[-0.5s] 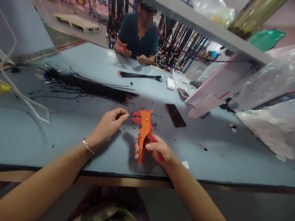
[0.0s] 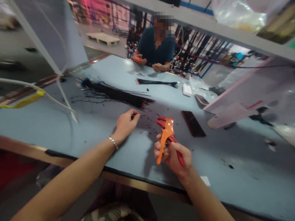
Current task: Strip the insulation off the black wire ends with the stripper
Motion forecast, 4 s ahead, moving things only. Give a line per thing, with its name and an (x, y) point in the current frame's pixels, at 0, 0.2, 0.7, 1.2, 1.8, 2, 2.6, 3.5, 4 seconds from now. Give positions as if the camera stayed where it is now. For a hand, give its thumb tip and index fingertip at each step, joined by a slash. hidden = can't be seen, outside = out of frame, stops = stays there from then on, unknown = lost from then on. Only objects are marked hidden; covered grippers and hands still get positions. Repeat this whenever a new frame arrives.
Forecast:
orange and red wire stripper: (167, 134) (168, 134) (171, 130) (171, 130) (172, 129) (174, 128) (174, 127) (163, 128) (155, 133)
short black wire piece: (139, 115) (139, 115) (142, 118) (141, 122) (141, 122) (141, 122) (141, 122) (140, 115) (142, 120)
left hand: (139, 115)/(138, 118) (140, 114)/(138, 121) (143, 117)/(142, 119) (127, 110)/(129, 104) (136, 99)/(139, 95) (137, 93)/(137, 92) (129, 110)/(132, 108) (138, 116)/(137, 116) (139, 119)/(142, 121)
right hand: (172, 144)/(160, 138) (172, 141)/(162, 136) (174, 141)/(164, 134) (174, 138)/(165, 132) (175, 139)/(166, 132) (176, 138)/(167, 131) (176, 137)/(168, 129) (165, 142)/(155, 133) (156, 151)/(146, 141)

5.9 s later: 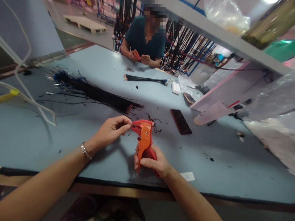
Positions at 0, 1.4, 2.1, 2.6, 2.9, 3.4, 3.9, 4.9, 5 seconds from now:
orange and red wire stripper: (145, 140) (145, 139) (145, 138) (144, 138) (144, 139) (148, 135) (149, 134) (146, 134) (146, 134)
short black wire piece: (132, 125) (131, 125) (131, 125) (130, 124) (130, 125) (132, 123) (129, 120) (131, 131) (132, 131)
left hand: (134, 125)/(131, 128) (131, 125)/(130, 127) (131, 124)/(130, 127) (130, 124)/(129, 127) (130, 124)/(129, 127) (130, 122)/(130, 125) (128, 120)/(126, 123) (134, 131)/(131, 136) (134, 131)/(132, 136)
right hand: (141, 161)/(138, 151) (139, 159)/(138, 152) (139, 157)/(139, 152) (137, 157)/(138, 154) (136, 156)/(139, 156) (142, 151)/(143, 149) (144, 153)/(141, 143) (139, 154)/(138, 143) (139, 154)/(138, 143)

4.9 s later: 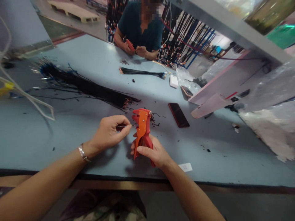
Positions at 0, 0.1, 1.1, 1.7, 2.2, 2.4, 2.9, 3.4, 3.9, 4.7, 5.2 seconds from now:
orange and red wire stripper: (143, 128) (143, 129) (142, 128) (144, 128) (149, 129) (149, 129) (147, 130) stops
short black wire piece: (127, 126) (128, 126) (133, 128) (132, 127) (128, 117) (128, 117) (130, 118) stops
left hand: (131, 125)/(128, 131) (131, 126)/(129, 131) (136, 128)/(134, 133) (134, 127)/(132, 130) (128, 117)/(126, 120) (128, 117)/(126, 120) (129, 118)/(128, 120) (130, 119)/(129, 121) (130, 120)/(129, 120) (129, 120)/(129, 122) (130, 120)/(129, 123)
right hand: (137, 149)/(136, 138) (136, 149)/(135, 138) (136, 144)/(140, 144) (137, 142)/(141, 143) (151, 147)/(143, 140) (150, 149)/(141, 141) (148, 151)/(139, 143) (145, 149)/(141, 143) (142, 149)/(140, 144) (143, 150)/(140, 144) (142, 150)/(141, 147)

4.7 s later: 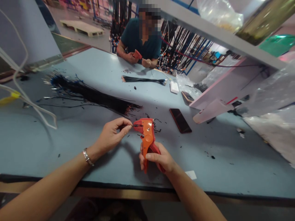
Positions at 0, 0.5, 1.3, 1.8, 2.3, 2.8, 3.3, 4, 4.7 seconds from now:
orange and red wire stripper: (148, 138) (148, 139) (147, 136) (146, 137) (146, 136) (161, 129) (148, 134) (146, 136) (147, 140)
short black wire piece: (133, 125) (133, 127) (132, 124) (131, 124) (131, 123) (125, 117) (128, 121) (132, 125) (132, 125)
left hand: (132, 127)/(131, 128) (133, 127)/(131, 129) (132, 126)/(131, 127) (132, 125)/(131, 126) (131, 124)/(131, 125) (124, 117)/(123, 120) (128, 120)/(126, 126) (130, 125)/(129, 129) (133, 126)/(131, 131)
right hand: (146, 157)/(142, 150) (144, 156)/(143, 154) (145, 156)/(141, 151) (142, 153)/(143, 154) (139, 152)/(143, 155) (155, 142)/(153, 138) (142, 154)/(140, 145) (144, 159)/(139, 149) (143, 159)/(142, 155)

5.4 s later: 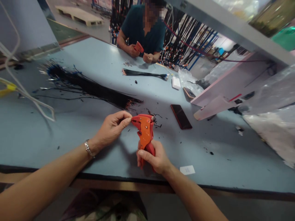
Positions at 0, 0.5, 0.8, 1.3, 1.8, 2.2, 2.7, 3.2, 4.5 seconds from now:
orange and red wire stripper: (145, 134) (164, 125) (150, 128) (146, 129) (148, 128) (146, 128) (145, 128) (146, 127) (163, 125)
short black wire piece: (132, 118) (128, 112) (131, 115) (133, 117) (136, 126) (137, 127) (138, 130) (138, 123) hidden
left hand: (133, 119)/(131, 124) (128, 112)/(127, 117) (131, 114)/(129, 119) (132, 117)/(130, 122) (137, 125)/(132, 130) (139, 127)/(135, 132) (140, 129)/(134, 135) (138, 123)/(135, 130) (58, 94)/(57, 88)
right hand: (138, 151)/(141, 153) (155, 139)/(153, 136) (145, 147)/(141, 137) (140, 149)/(138, 139) (141, 146)/(140, 135) (139, 147)/(138, 137) (138, 145)/(140, 142) (139, 140)/(142, 140) (159, 139)/(153, 129)

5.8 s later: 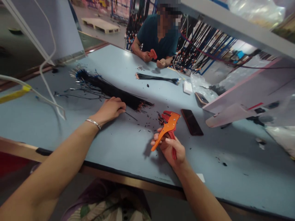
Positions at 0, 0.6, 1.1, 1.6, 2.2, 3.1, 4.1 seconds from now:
long black wire: (104, 100) (103, 93) (105, 94) (104, 97) (104, 97) (104, 100) (103, 96)
left hand: (124, 110)/(123, 111) (119, 96)/(119, 95) (121, 102)/(123, 100) (127, 105)/(129, 106) (127, 107)/(127, 109) (102, 96)/(102, 94) (98, 97)/(100, 93)

